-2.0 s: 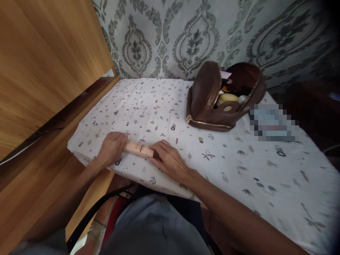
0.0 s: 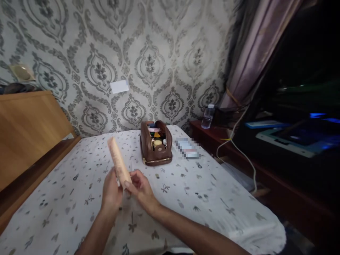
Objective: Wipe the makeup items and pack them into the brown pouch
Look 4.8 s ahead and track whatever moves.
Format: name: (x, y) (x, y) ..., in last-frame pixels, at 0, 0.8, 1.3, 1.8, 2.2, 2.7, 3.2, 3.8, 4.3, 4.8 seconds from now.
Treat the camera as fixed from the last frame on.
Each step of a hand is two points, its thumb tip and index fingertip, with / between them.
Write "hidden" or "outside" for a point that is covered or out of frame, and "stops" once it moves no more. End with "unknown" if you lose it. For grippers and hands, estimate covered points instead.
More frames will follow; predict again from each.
peach cosmetic tube: (120, 163) (161, 124) (157, 128) (156, 129) (158, 132) stops
white wipe: (118, 182) (125, 166) (128, 167) (127, 169) (131, 169) (131, 168) (132, 169) (132, 169) (131, 145) hidden
left hand: (117, 166)/(119, 171) (125, 162)/(126, 165) (129, 165)/(127, 172) (130, 166)/(129, 173) (131, 166)/(128, 172) (131, 165)/(128, 173) (132, 166)/(129, 173) (132, 166)/(129, 174) (131, 138)/(131, 141) (111, 144)/(112, 143)
right hand: (125, 182)/(128, 178) (161, 129)/(166, 129) (159, 132)/(161, 128) (161, 136)/(159, 135) (166, 127)/(165, 128) (150, 127)/(152, 126) unknown

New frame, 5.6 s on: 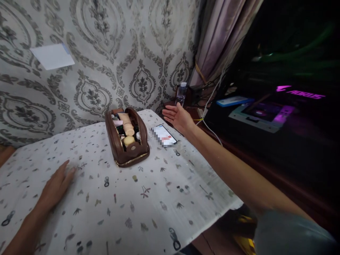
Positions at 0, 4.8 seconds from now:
left hand: (73, 169)/(68, 162) (115, 102)/(114, 96)
right hand: (176, 102)/(166, 108) (129, 112)/(127, 108)

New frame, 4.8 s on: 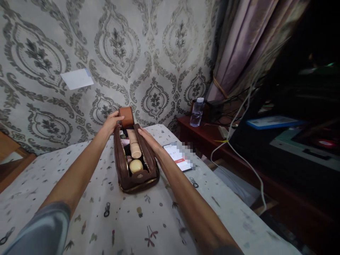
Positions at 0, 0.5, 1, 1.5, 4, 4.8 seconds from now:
left hand: (125, 117)/(125, 112) (128, 118)/(128, 112) (125, 132)/(134, 126) (120, 145)/(130, 134) (123, 120)/(122, 121) (127, 117)/(125, 121)

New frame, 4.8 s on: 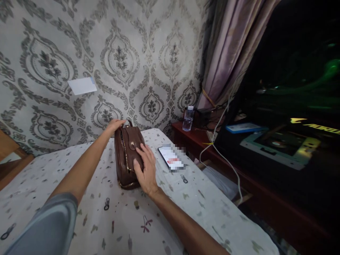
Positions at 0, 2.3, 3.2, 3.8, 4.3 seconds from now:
left hand: (126, 121)/(124, 125) (120, 123)/(122, 125) (131, 122)/(131, 124) (128, 123)/(129, 125) (123, 122)/(120, 126)
right hand: (136, 160)/(135, 149) (130, 164)/(130, 152) (125, 168)/(131, 150) stops

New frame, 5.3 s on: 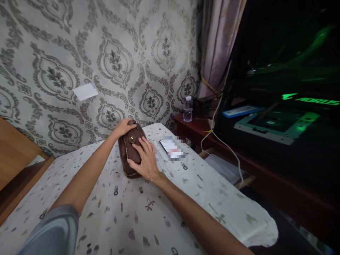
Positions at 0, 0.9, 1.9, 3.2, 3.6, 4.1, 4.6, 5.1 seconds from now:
left hand: (136, 125)/(134, 124) (127, 122)/(124, 126) (137, 133)/(133, 125) (136, 124)/(132, 128) (127, 126)/(124, 128) (123, 129)/(120, 133) (128, 138)/(122, 133) (132, 147)/(132, 140)
right hand: (128, 159)/(131, 145) (129, 158)/(135, 140) (127, 159)/(132, 144) (131, 157)/(137, 142) (130, 159)/(137, 142) (130, 159)/(135, 141) (130, 159)/(136, 142) (137, 160)/(142, 141)

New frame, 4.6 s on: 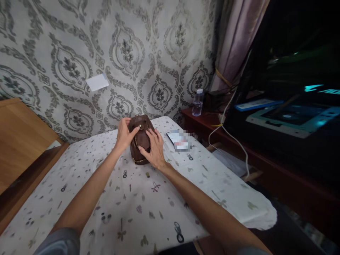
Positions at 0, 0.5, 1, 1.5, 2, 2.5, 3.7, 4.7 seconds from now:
left hand: (138, 127)/(133, 122) (142, 135)/(142, 129) (141, 141)/(146, 133) (145, 147)/(149, 137) (144, 146)/(149, 138) (142, 144)/(144, 138) (131, 123)/(131, 127) (146, 120)/(144, 121)
right hand: (140, 147)/(145, 131) (147, 148)/(152, 130) (148, 136)/(153, 125) (154, 135)/(154, 125) (154, 137)/(155, 130) (149, 141)/(148, 131) (139, 145)/(144, 133) (141, 146)/(144, 136)

